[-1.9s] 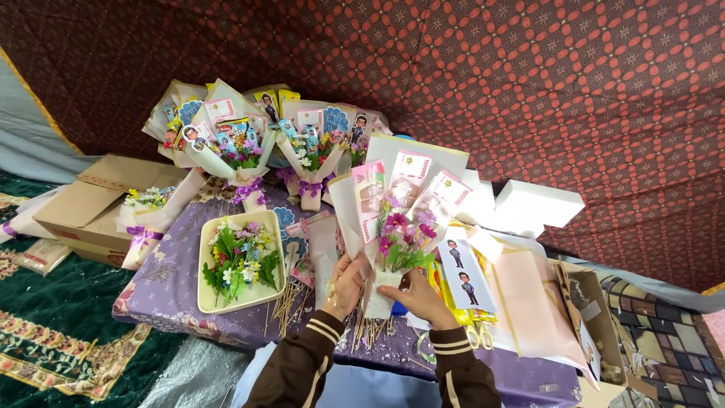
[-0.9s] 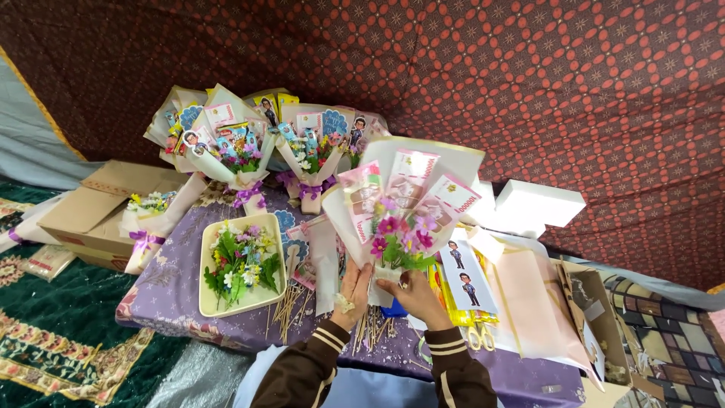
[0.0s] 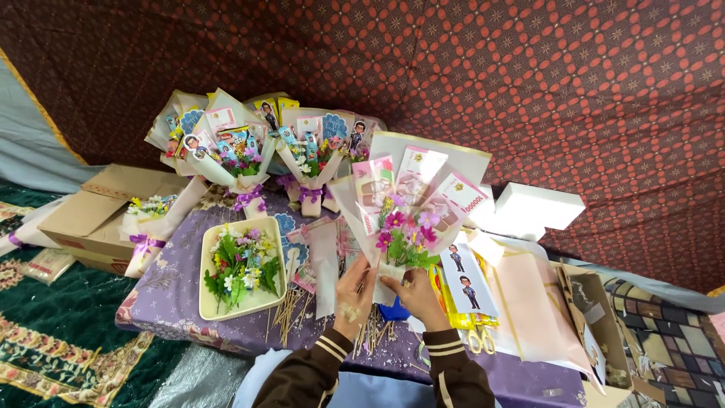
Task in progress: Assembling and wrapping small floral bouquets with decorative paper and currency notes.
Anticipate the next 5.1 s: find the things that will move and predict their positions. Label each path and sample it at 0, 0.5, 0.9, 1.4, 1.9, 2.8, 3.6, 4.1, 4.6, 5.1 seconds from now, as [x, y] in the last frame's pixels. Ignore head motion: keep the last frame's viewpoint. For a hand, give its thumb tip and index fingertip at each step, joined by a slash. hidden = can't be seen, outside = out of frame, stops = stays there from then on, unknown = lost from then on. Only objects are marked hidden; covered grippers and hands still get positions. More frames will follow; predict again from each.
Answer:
money and flower bouquet: [407, 224] [393, 230] [387, 226] [382, 226] [405, 224] [411, 221] [400, 228] [418, 217] [450, 230] [407, 222]
left hand: [372, 271]/[372, 250] [359, 267]/[368, 251] [365, 267]/[352, 246] [368, 266]/[358, 240] [365, 272]/[368, 255] [375, 277]/[376, 257] [394, 292]/[382, 280] [407, 284]/[394, 266] [421, 289]/[408, 265] [394, 280]/[398, 266]
right hand: [390, 283]/[397, 279] [383, 295]/[405, 293] [372, 291]/[392, 293] [363, 288]/[381, 290] [385, 282]/[391, 269] [385, 275]/[391, 273] [379, 288]/[396, 297] [407, 285]/[411, 266] [424, 288]/[421, 267] [400, 281]/[409, 271]

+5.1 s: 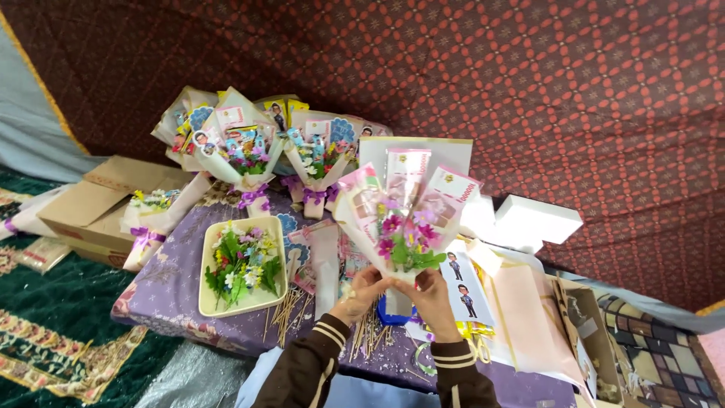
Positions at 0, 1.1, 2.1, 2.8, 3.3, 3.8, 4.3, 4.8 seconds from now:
money and flower bouquet: [406, 227] [405, 230] [373, 221] [395, 237] [406, 244] [411, 253] [377, 231] [382, 232]
blue tape dispenser: [389, 314] [389, 314] [389, 314] hidden hidden hidden [403, 281] [409, 275]
left hand: [391, 283]/[395, 270] [387, 285]/[394, 277] [361, 269]/[372, 262] [376, 279]/[360, 293] [366, 297]/[385, 291] [375, 303]/[385, 295] [357, 273]/[371, 286] [353, 273]/[373, 270]
right hand: [397, 285]/[406, 275] [384, 291]/[402, 276] [402, 319]/[405, 300] [397, 285]/[401, 267] [431, 270]/[418, 269] [428, 287]/[417, 279] [421, 282]/[419, 287] [402, 278]/[424, 271]

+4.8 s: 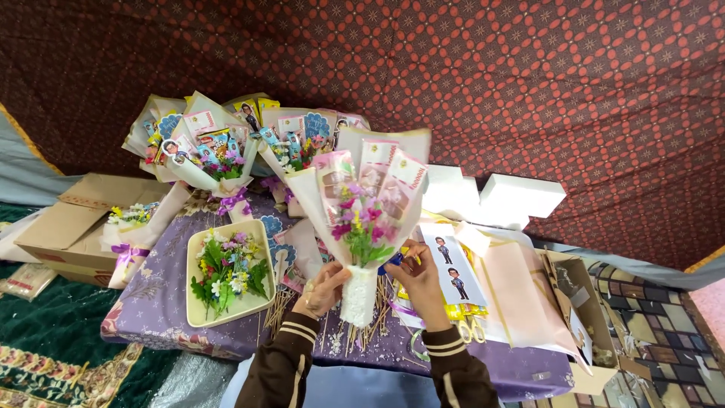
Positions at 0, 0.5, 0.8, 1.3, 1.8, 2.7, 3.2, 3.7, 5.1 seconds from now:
money and flower bouquet: [362, 222] [374, 219] [370, 228] [373, 229] [382, 224] [382, 224] [374, 220] [376, 212] [358, 200]
blue tape dispenser: [392, 262] [368, 291] stops
left hand: [337, 266]/[357, 261] [365, 263]/[361, 263] [365, 264]/[357, 261] [361, 267]/[354, 255] [360, 265]/[343, 243] [367, 270]/[350, 248] [367, 269]/[356, 250] [365, 264]/[354, 245] [341, 256]/[344, 238]
right hand: [385, 266]/[407, 257] [384, 285]/[405, 273] [377, 272]/[379, 272] [362, 266]/[363, 268] [359, 262]/[366, 268] [367, 265]/[374, 269] [365, 258]/[371, 261] [366, 259]/[366, 257] [350, 269]/[371, 252]

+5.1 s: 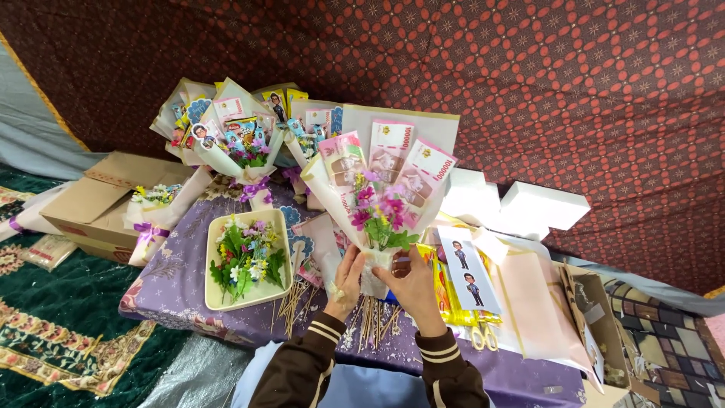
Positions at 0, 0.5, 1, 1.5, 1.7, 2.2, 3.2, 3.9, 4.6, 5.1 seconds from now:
money and flower bouquet: [383, 202] [385, 200] [383, 198] [398, 201] [400, 201] [403, 200] [391, 201] [375, 202] [351, 199] [364, 201]
left hand: [362, 256]/[365, 238] [368, 262]/[369, 240] [372, 258]/[369, 239] [379, 263]/[375, 245] [379, 261]/[376, 244] [382, 261]/[377, 243] [371, 260]/[376, 245] [370, 263]/[367, 244] [350, 257]/[365, 248] [356, 260]/[368, 256]
right hand: [370, 270]/[393, 255] [375, 271]/[395, 256] [377, 265]/[406, 249] [385, 256]/[383, 250] [386, 256]/[385, 257] [388, 257]/[394, 261] [379, 262]/[393, 255] [372, 263]/[392, 255] [417, 286]/[417, 285] [392, 308]/[403, 291]

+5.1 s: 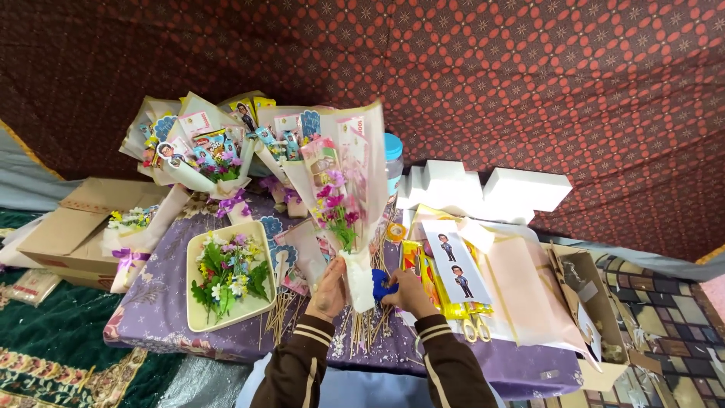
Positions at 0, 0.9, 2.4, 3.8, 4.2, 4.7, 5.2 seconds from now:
money and flower bouquet: [341, 202] [340, 197] [285, 196] [350, 205] [353, 207] [360, 208] [370, 210]
blue tape dispenser: [383, 286] [367, 260] [341, 248] [372, 297] stops
left hand: [339, 261]/[350, 255] [332, 257]/[339, 250] [303, 250]/[323, 237] [335, 264]/[344, 264] [338, 266]/[345, 263] stops
right hand: [382, 304]/[391, 286] [386, 262]/[377, 266] [371, 275]/[380, 279] [389, 258]/[381, 258] [385, 263]/[377, 257] [376, 271]/[375, 271] [375, 273]/[376, 270]

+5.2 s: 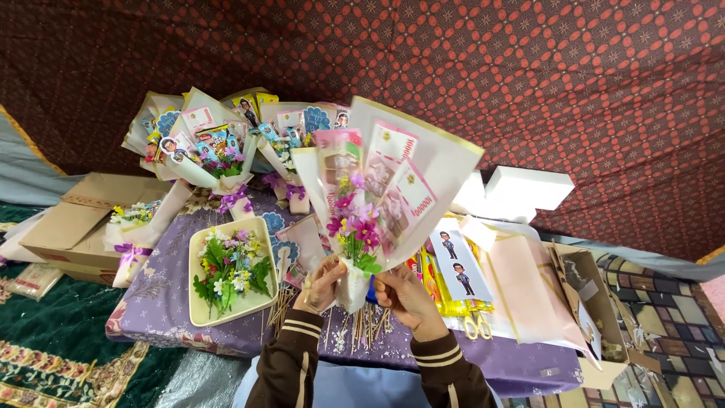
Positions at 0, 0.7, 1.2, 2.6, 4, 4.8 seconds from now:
money and flower bouquet: [372, 206] [375, 202] [371, 201] [434, 224] [390, 224] [391, 222]
translucent gold-edged wrapping sheet: [523, 288] [523, 288] [523, 288] [523, 288] [560, 241] [478, 248]
left hand: [343, 265]/[343, 261] [355, 260]/[357, 241] [366, 259]/[363, 243] [394, 266]/[390, 254] [392, 259]/[380, 254] [384, 264]/[381, 260]
right hand: [376, 269]/[377, 266] [379, 261]/[379, 265] [375, 263]/[381, 256] [429, 268]/[440, 266] [549, 272]/[547, 279] [518, 279]/[538, 273]

